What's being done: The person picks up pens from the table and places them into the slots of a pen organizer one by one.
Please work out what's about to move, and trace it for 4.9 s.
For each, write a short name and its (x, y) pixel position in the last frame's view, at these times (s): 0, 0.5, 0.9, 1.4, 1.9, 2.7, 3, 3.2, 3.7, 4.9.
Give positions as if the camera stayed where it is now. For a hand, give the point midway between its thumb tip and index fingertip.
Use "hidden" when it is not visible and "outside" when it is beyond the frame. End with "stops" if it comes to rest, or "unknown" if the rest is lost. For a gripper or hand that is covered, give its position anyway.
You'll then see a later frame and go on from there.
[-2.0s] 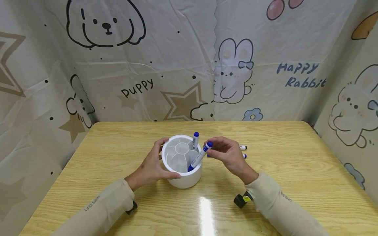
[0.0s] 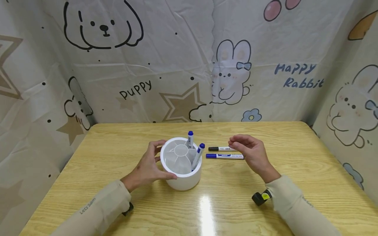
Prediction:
blue-capped white marker: (225, 156) (225, 156) (225, 156) (225, 156) (225, 156) (225, 156) (225, 157) (225, 157) (225, 158) (232, 150)
right hand: (232, 141) (235, 139) (237, 139) (239, 139) (237, 142) (235, 151) (235, 154) (235, 155) (234, 158) (241, 140)

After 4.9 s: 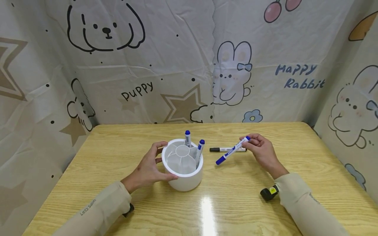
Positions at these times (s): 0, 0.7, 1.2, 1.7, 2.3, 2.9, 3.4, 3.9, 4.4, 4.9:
blue-capped white marker: (233, 151) (234, 146) (236, 144) (237, 143) (236, 142) (234, 142) (231, 142) (227, 142) (223, 143) (219, 144)
right hand: (242, 140) (245, 135) (245, 132) (247, 129) (246, 128) (244, 127) (242, 127) (238, 127) (235, 128) (231, 129)

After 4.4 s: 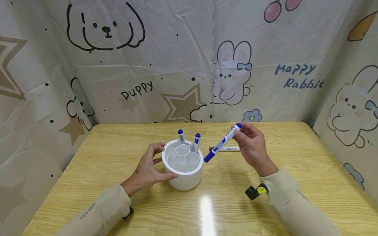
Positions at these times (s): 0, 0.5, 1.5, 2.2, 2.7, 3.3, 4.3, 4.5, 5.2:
blue-capped white marker: (223, 142) (219, 144) (213, 146) (209, 150) (204, 154) (202, 157) (198, 159) stops
right hand: (235, 128) (230, 128) (223, 133) (218, 137) (212, 143) (210, 146) (222, 141) (226, 140) (233, 138)

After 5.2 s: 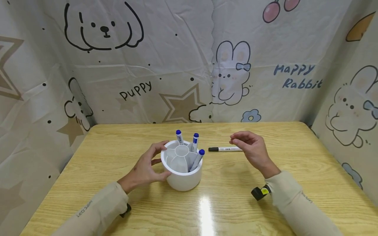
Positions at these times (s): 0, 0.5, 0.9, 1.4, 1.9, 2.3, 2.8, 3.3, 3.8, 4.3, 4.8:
right hand: (232, 138) (235, 137) (238, 137) (241, 136) (241, 137) (240, 137) (241, 137) (239, 138) (239, 143) (240, 147) (240, 148)

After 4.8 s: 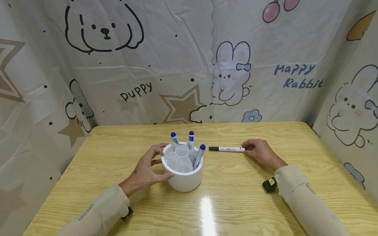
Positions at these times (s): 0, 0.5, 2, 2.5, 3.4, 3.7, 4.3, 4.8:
black-capped white marker: (227, 149) (226, 149) (234, 143) stops
right hand: (241, 148) (239, 147) (245, 129) (245, 128) (247, 129) stops

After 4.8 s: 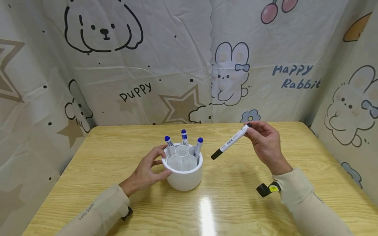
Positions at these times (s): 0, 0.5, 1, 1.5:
black-capped white marker: (231, 142) (228, 141) (225, 141) (219, 143)
right hand: (246, 127) (245, 126) (242, 126) (235, 127)

